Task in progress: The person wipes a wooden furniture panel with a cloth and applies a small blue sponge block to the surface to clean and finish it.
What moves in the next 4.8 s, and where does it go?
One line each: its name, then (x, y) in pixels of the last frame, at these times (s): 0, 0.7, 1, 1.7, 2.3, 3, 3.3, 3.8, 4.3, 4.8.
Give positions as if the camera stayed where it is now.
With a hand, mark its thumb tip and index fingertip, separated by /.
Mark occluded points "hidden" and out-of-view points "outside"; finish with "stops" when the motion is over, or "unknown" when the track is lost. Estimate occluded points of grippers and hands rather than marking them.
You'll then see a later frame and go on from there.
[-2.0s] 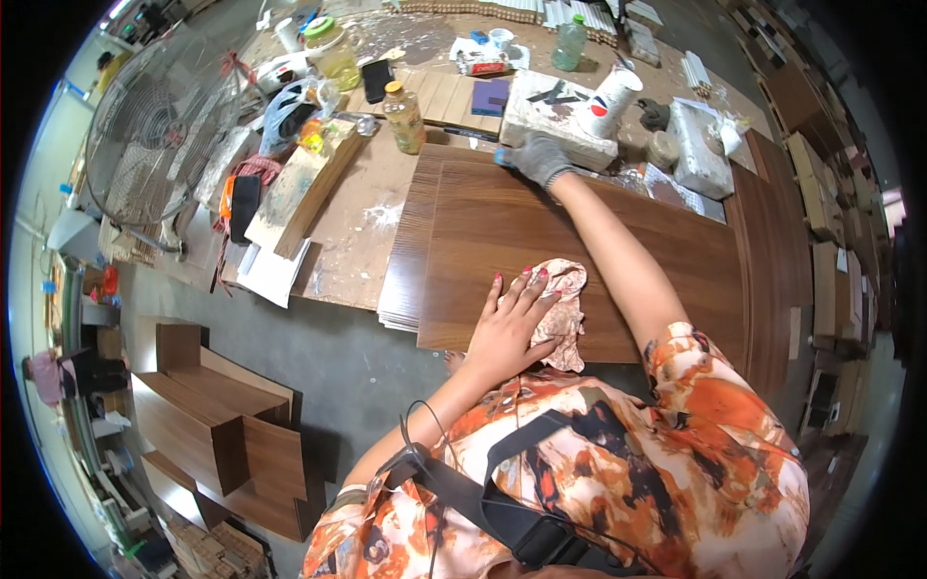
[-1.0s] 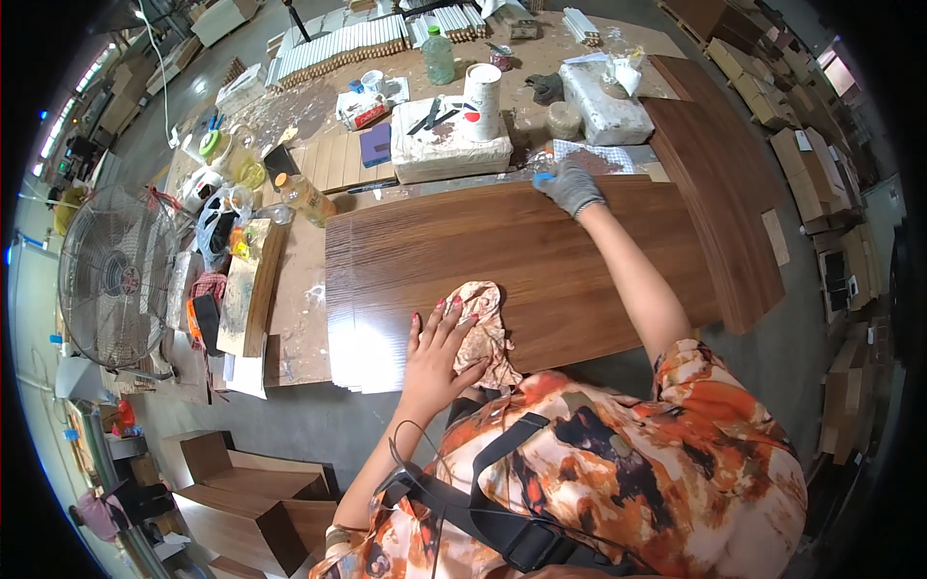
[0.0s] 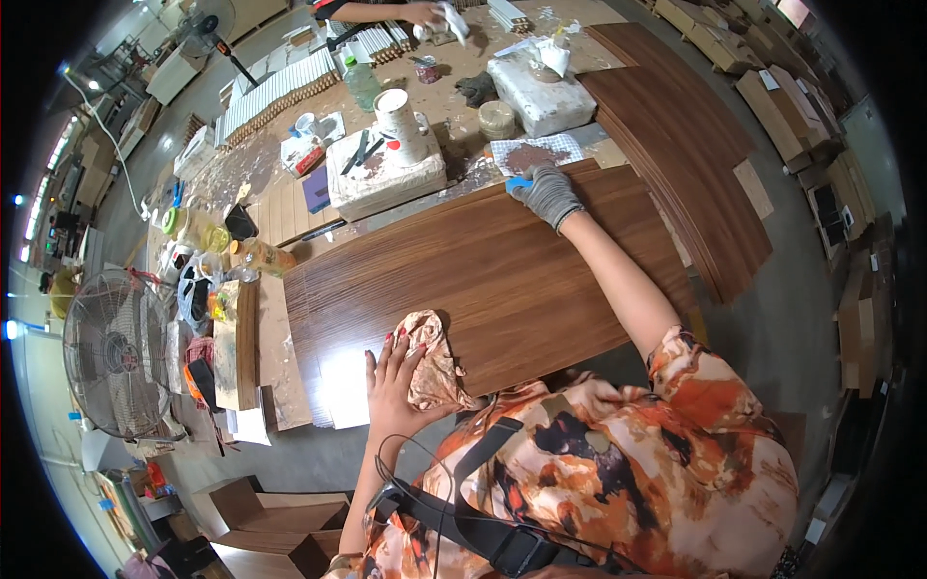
small blue sponge block: (517, 185) (625, 158) (640, 159) (342, 233) (323, 256) (564, 158) (615, 147) (604, 195) (377, 431) (419, 410)
crumpled peach patterned cloth: (432, 359) (431, 357) (435, 355) (435, 360) (439, 361) (436, 358) (434, 360) (397, 350) (366, 317) hidden
brown wood-grain furniture panel: (485, 289) (485, 289) (485, 289) (485, 289) (485, 289) (485, 289) (485, 289) (476, 287) (500, 265) (500, 265)
left hand: (457, 407)/(423, 347) (458, 407)/(422, 346) (458, 408)/(421, 347) (466, 400)/(429, 345) (463, 395)/(428, 345) (464, 399)/(427, 347) (463, 401)/(426, 348) (406, 381)/(383, 336) (375, 343)/(353, 304) unknown
right hand: (514, 181)/(529, 173) (624, 154)/(640, 158) (628, 157)/(645, 160) (350, 228)/(355, 224) (319, 257)/(335, 246) (563, 163)/(572, 154) (615, 147)/(624, 145) (609, 199)/(602, 193) (376, 451)/(386, 422) (406, 428)/(422, 402)

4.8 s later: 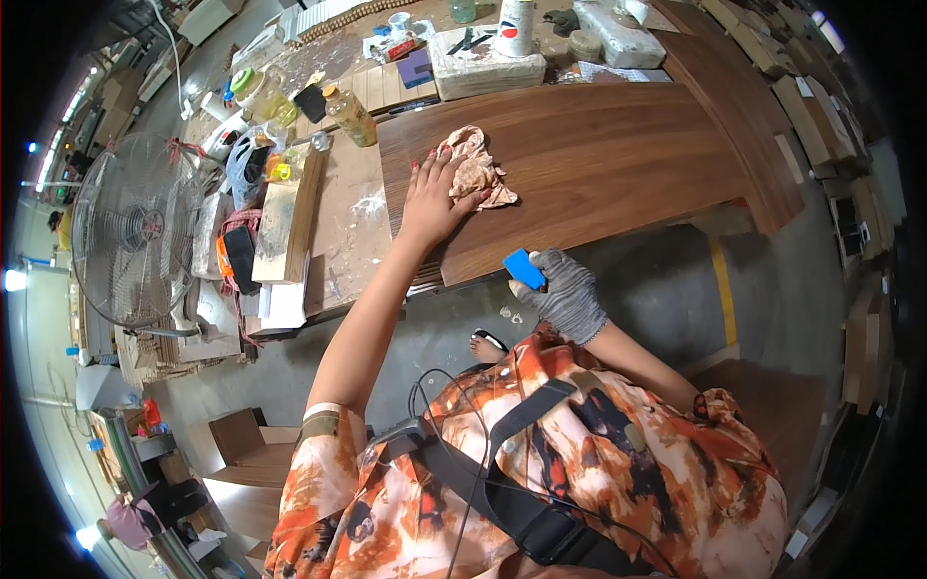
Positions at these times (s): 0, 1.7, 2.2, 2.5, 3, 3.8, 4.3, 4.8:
small blue sponge block: (524, 269) (690, 229) (764, 212) (755, 207) (708, 222) (461, 292) (577, 244) (707, 215)
crumpled peach patterned cloth: hidden (473, 177) (474, 176) (472, 178) (470, 178) (475, 172) (485, 172) (497, 182)
right hand: (508, 289)/(526, 262) (692, 235)/(707, 220) (762, 212)/(771, 211) (756, 212)/(764, 204) (703, 231)/(714, 217) (460, 311)/(460, 277) (570, 261)/(589, 232) (703, 219)/(717, 211)

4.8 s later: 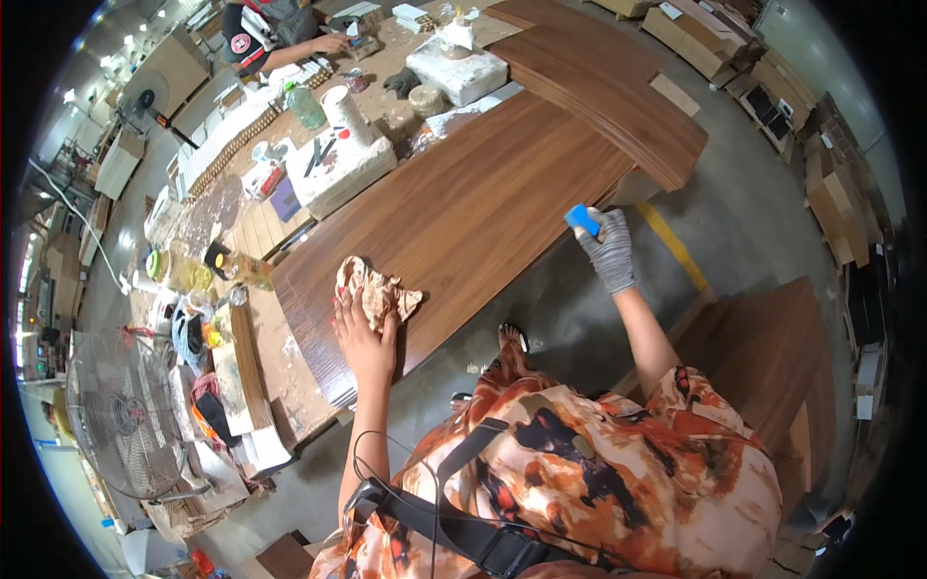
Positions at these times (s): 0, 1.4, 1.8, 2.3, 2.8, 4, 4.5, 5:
small blue sponge block: (582, 220) (469, 103) (461, 122) stops
crumpled peach patterned cloth: (375, 292) (449, 288) (381, 337) (418, 224) (381, 227) (538, 221) (655, 164) (618, 152)
brown wood-grain furniture panel: (458, 220) (458, 220) (458, 220) (458, 220) (452, 244) (462, 234) (464, 225) (413, 248)
left hand: (390, 315)/(357, 289) (464, 322)/(432, 286) (405, 356)/(357, 337) (343, 401)/(326, 387) (372, 406)/(380, 400) (428, 374)/(385, 320) (413, 386)/(381, 332) (386, 402)/(367, 368)
right hand: (577, 229)/(589, 213) (466, 110)/(469, 97) (394, 166)/(392, 152) (420, 224)/(417, 215) (373, 239)/(370, 231) (519, 235)/(515, 223) (602, 155)/(603, 140) (576, 115)/(574, 117)

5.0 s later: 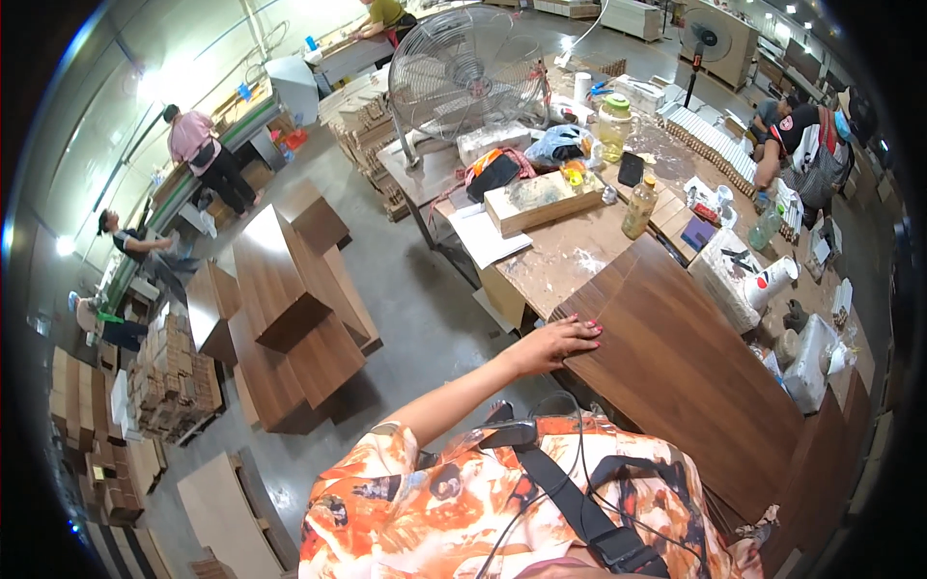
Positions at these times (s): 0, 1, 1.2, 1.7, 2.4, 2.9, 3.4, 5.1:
crumpled peach patterned cloth: (759, 527) (828, 458) (828, 464) (769, 503) (762, 426) (629, 378) (639, 397) (698, 327)
brown wood-grain furniture panel: (692, 369) (749, 347) (745, 347) (697, 407) stops
left hand: (560, 361)/(600, 344) (627, 247)/(634, 253) (628, 248)/(632, 254) (623, 283)/(616, 283) (577, 324)/(571, 315) (561, 312)/(562, 322) (605, 393)/(654, 355) (574, 342)/(569, 356)
right hand: (790, 482)/(787, 482) (855, 444)/(841, 448) (845, 460)/(836, 455) (781, 484)/(779, 485) (764, 412)/(771, 410) (627, 386)/(636, 361) (639, 402)/(653, 387) (690, 322)/(698, 302)

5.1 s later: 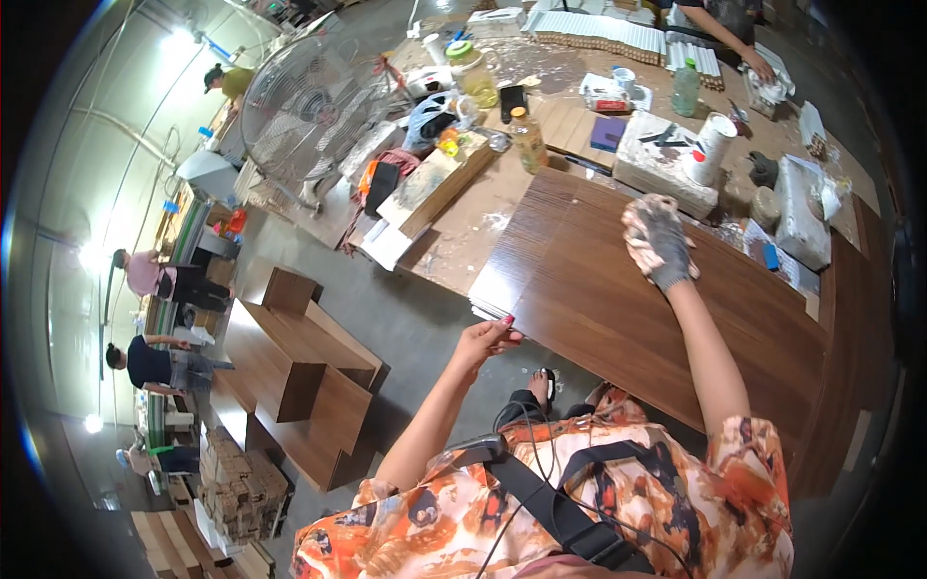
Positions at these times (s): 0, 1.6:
crumpled peach patterned cloth: (650, 232) (713, 338)
left hand: (505, 318)/(511, 330) (535, 276)/(543, 271)
right hand: (639, 230)/(638, 205) (707, 329)/(707, 334)

